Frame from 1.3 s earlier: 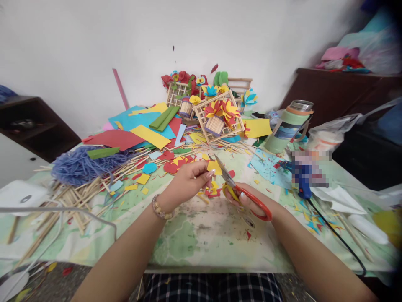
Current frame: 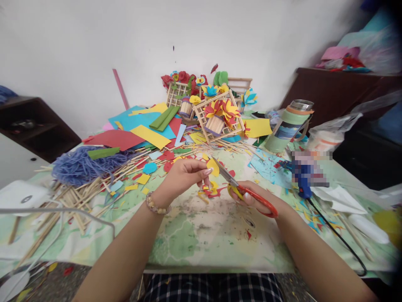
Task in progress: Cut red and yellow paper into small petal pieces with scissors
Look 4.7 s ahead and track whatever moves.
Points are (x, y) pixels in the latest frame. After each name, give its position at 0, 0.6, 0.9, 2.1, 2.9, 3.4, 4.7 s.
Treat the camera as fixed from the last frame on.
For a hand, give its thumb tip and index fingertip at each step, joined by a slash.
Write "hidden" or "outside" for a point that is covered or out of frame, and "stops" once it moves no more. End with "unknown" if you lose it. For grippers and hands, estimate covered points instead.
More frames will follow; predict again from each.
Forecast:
scissors with red and yellow handles: (239, 187) (241, 187) (242, 186) (243, 185) (241, 186) (249, 181) (232, 192)
small yellow paper piece: (213, 168) (212, 168) (213, 169) (213, 171) (229, 204) (226, 184) (214, 159)
left hand: (219, 174)/(209, 179) (218, 173)/(208, 177) (217, 174)/(207, 180) (218, 175)/(207, 182) (236, 205)/(227, 208) (230, 184)/(221, 190) (220, 164)/(212, 172)
right hand: (245, 198)/(241, 201) (246, 198)/(245, 200) (249, 198)/(247, 199) (249, 200)/(251, 200) (226, 193)/(231, 201) (237, 183)/(236, 200) (231, 204)/(225, 204)

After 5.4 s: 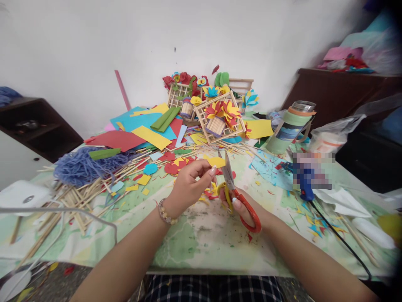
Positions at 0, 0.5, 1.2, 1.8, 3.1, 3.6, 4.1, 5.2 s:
small yellow paper piece: (215, 163) (214, 162) (213, 161) (211, 159) (210, 158) (209, 159) stops
left hand: (219, 169)/(213, 178) (219, 169)/(211, 177) (218, 167)/(210, 175) (216, 164)/(208, 170) (212, 163)/(207, 166) (211, 162)/(205, 166) (210, 161)/(204, 165) (208, 165)/(202, 167)
right hand: (232, 200)/(226, 204) (234, 201)/(228, 205) (234, 201)/(230, 204) (233, 202)/(232, 204) (233, 201)/(235, 203) stops

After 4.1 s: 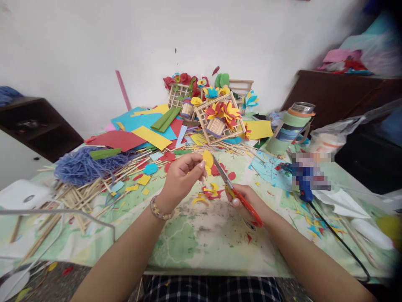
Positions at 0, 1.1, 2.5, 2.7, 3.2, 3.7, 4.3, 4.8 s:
scissors with red and yellow handles: (232, 190) (231, 189) (233, 201) (233, 199) (248, 179) stops
left hand: (210, 162)/(204, 166) (208, 165)/(202, 167) (197, 151)/(211, 157) (195, 148)/(206, 157) (169, 166)/(172, 167) (175, 169)/(170, 168) (163, 160)/(163, 164) (195, 151)/(188, 155)
right hand: (232, 201)/(235, 203) (230, 199)/(235, 202) (237, 192)/(231, 216) (241, 189)/(231, 215) (252, 168)/(236, 189) (249, 168)/(236, 186) (249, 169)/(235, 186) unknown

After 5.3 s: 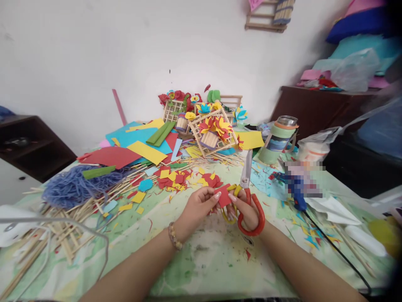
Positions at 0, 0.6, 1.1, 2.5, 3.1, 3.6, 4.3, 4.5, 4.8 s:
scissors with red and yellow handles: (244, 194) (228, 212) (229, 209) hidden (230, 207) stops
small red paper piece: (222, 197) (205, 173) (211, 179) (209, 178) (212, 180) (212, 179) (209, 178) (208, 179) (211, 181)
left hand: (227, 194)/(218, 198) (207, 175)/(202, 179) (216, 181)/(209, 187) (215, 180)/(205, 184) (216, 184)/(210, 188) (218, 184)/(209, 187) (214, 179)/(205, 182) (212, 179)/(204, 180) (217, 183)/(207, 188)
right hand: (229, 194)/(232, 208) (224, 226)/(220, 226) (223, 218)/(220, 220) unknown

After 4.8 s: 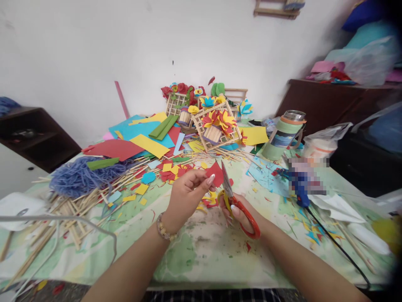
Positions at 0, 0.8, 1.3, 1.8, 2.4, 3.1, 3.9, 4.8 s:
scissors with red and yellow handles: (232, 200) (233, 198) (232, 198) (231, 198) (231, 198) (231, 198) (244, 191) (251, 185)
small red paper piece: (214, 174) (212, 174) (211, 175) (209, 175) (209, 175) (208, 175) (221, 205) (229, 189)
left hand: (220, 177)/(210, 181) (217, 177)/(208, 179) (215, 177)/(205, 175) (213, 176)/(205, 174) (214, 176)/(206, 174) (212, 175)/(203, 172) (227, 205)/(225, 183) (240, 198)/(232, 205)
right hand: (231, 210)/(225, 211) (230, 208)/(229, 210) (229, 208)/(231, 209) (227, 208)/(232, 210) (226, 208)/(231, 210) (225, 207)/(233, 209) (232, 190)/(231, 207) (234, 183)/(233, 193)

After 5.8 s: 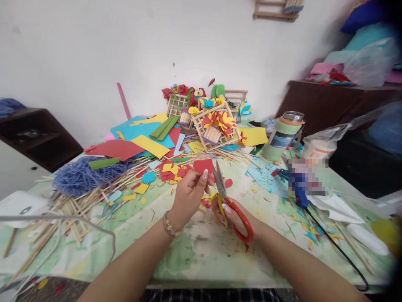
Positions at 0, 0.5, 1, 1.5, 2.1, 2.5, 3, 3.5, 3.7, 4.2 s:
left hand: (212, 171)/(209, 183) (214, 173)/(209, 186) (214, 175)/(212, 188) (215, 175)/(212, 188) (215, 176)/(212, 187) (215, 176)/(212, 188) (215, 176)/(212, 188) (215, 176)/(212, 188) (215, 177)/(212, 187) (216, 179)/(214, 191)
right hand: (223, 206)/(221, 219) (221, 211)/(217, 217) (220, 209)/(215, 214) (221, 208)/(214, 213) (222, 209)/(217, 215) (222, 208)/(218, 216) (226, 207)/(221, 214) (227, 206)/(222, 213) (227, 206)/(225, 214) (233, 209)/(224, 213)

